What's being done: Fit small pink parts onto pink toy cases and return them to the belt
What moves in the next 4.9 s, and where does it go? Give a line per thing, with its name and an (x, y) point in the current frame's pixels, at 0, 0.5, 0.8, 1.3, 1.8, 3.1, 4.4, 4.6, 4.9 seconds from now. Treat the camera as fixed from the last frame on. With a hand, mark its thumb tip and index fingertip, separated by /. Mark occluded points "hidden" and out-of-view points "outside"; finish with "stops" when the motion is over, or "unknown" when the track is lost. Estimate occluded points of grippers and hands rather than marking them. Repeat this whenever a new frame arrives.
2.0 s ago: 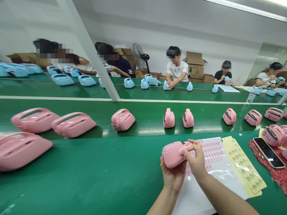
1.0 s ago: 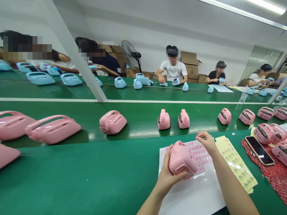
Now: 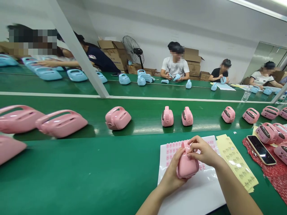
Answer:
pink toy case: (187, 162) (186, 163) (184, 163) (182, 164) (179, 163) (205, 114) stops
pink toy case: (187, 116) (187, 116) (187, 116) (187, 116) (187, 116) (187, 116) (154, 157) (152, 157) (151, 158)
small pink part: (189, 155) (188, 158) (185, 156) (183, 158) (180, 162) hidden hidden hidden hidden
small pink part: hidden hidden hidden hidden hidden hidden (168, 145) (151, 155) (149, 156)
left hand: (188, 174)/(184, 148) (186, 176)/(183, 150) (184, 176)/(180, 150) (182, 177)/(179, 150) (179, 177)/(176, 150) (176, 179)/(182, 170) (126, 166)/(146, 149) (126, 164)/(148, 146) (124, 165)/(147, 147)
right hand: (188, 157)/(189, 158) (188, 158)/(187, 162) (185, 156)/(186, 158) (184, 157)/(181, 160) (181, 162)/(178, 145) (192, 110)/(194, 109) (168, 145)/(169, 147) (150, 156)/(155, 156) (149, 156)/(153, 157)

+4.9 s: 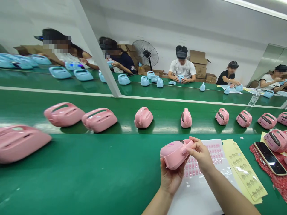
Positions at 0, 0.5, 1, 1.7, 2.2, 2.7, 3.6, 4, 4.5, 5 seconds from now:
pink toy case: (175, 154) (173, 155) (169, 156) (187, 163) (185, 163) (185, 164) (182, 165) (181, 165) (171, 159) (168, 161)
small pink part: (185, 150) (182, 152) (177, 157) hidden hidden hidden hidden hidden hidden hidden
small pink part: hidden hidden hidden (186, 156) (183, 159) (183, 159) (177, 161) hidden hidden hidden
left hand: (163, 157)/(179, 143) (161, 159)/(175, 143) (153, 161)/(168, 147) (184, 175)/(182, 153) (182, 175)/(180, 152) (179, 175)/(178, 153) (174, 176)/(174, 153) (174, 176)/(172, 155) (171, 173)/(163, 150) (167, 167)/(161, 151)
right hand: (186, 150)/(187, 152) (183, 150)/(184, 154) (194, 143)/(191, 137) (183, 156)/(186, 158) (181, 159)/(183, 163) (180, 158)/(183, 162) (177, 162)/(174, 161) (171, 167)/(172, 143) (208, 146)/(205, 142) (227, 156)/(225, 159)

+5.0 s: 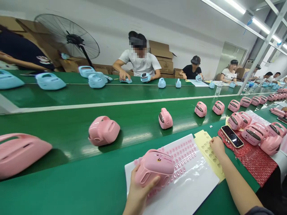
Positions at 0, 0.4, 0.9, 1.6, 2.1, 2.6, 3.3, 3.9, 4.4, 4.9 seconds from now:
pink toy case: (155, 168) (153, 169) (152, 171) (160, 171) (157, 175) (155, 176) (150, 172) (156, 123) (162, 120) (162, 120)
pink toy case: (165, 119) (165, 119) (165, 119) (165, 119) (165, 119) (165, 119) (165, 119) (165, 119) (166, 121) (160, 177)
left hand: (158, 172)/(146, 160) (151, 173)/(146, 159) (134, 171)/(140, 160) (129, 180)/(134, 166) (124, 183)/(132, 167) (119, 185)/(128, 170) (96, 191)/(124, 170) (133, 201)/(138, 191) (126, 205)/(132, 195) (141, 208)/(140, 168)
right hand: (211, 142)/(209, 145) (209, 143)/(209, 145) (207, 142)/(207, 144) (152, 177)/(159, 175) (149, 184)/(152, 183) (147, 182)/(145, 188) (152, 163)/(155, 156) (141, 121)/(147, 110) (160, 116)/(165, 113) (165, 160)/(169, 143)

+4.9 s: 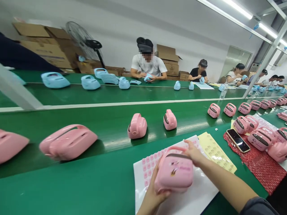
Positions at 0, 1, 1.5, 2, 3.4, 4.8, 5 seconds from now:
pink toy case: (175, 170) (155, 170) (153, 173) (152, 176) (132, 191) (71, 210) (71, 210)
left hand: (169, 189)/(161, 160) (139, 168)/(149, 157) unknown
right hand: (180, 154)/(182, 141) (211, 144)/(212, 146) (211, 138)/(215, 140) (165, 162)/(172, 162) (128, 192)/(128, 196) outside/(82, 186) outside/(80, 188)

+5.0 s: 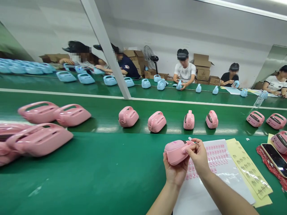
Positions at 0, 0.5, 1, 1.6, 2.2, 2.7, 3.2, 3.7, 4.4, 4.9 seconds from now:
pink toy case: (178, 152) (176, 152) (177, 153) (173, 151) (188, 159) (183, 161) (176, 160) (179, 168) (231, 127) (234, 120)
small pink part: hidden hidden hidden (194, 141) (190, 155) (187, 156) (183, 156) (188, 164) hidden hidden
left hand: (168, 152)/(178, 144) (168, 153)/(177, 146) (167, 153)/(179, 147) (166, 152)/(172, 143) (187, 174)/(183, 150) (187, 176)/(183, 149) (183, 175)/(178, 147) (185, 183)/(184, 154) (183, 174)/(187, 167) (180, 176)/(185, 169)
right hand: (186, 148)/(191, 141) (186, 152)/(184, 144) (192, 141)/(193, 133) (195, 140)/(196, 134) (189, 155)/(186, 143) (186, 156)/(183, 148) (187, 153)/(177, 144) (183, 149)/(188, 128) (238, 124)/(244, 116) (237, 119)/(241, 118)

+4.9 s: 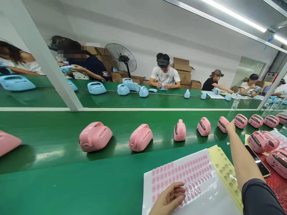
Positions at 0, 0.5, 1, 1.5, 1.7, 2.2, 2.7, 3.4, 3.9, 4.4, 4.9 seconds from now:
pink toy case: (180, 131) (180, 131) (172, 148) (163, 173) (159, 183) (163, 187) (168, 188) (162, 191) (109, 185) (121, 186) (123, 192)
small pink part: hidden hidden hidden hidden hidden hidden hidden hidden hidden (147, 173) (130, 190)
left hand: (181, 197)/(183, 187) (182, 197)/(184, 187) (170, 185)/(171, 170) unknown
right hand: (226, 122)/(228, 121) (202, 120)/(204, 116) (178, 143)/(184, 129) (200, 166)/(201, 159) (216, 160)/(218, 162) (217, 163)/(220, 166) (175, 186)/(182, 185) (170, 185)/(172, 187) (161, 174)/(157, 154) (145, 173)/(155, 156) (128, 188)/(143, 167)

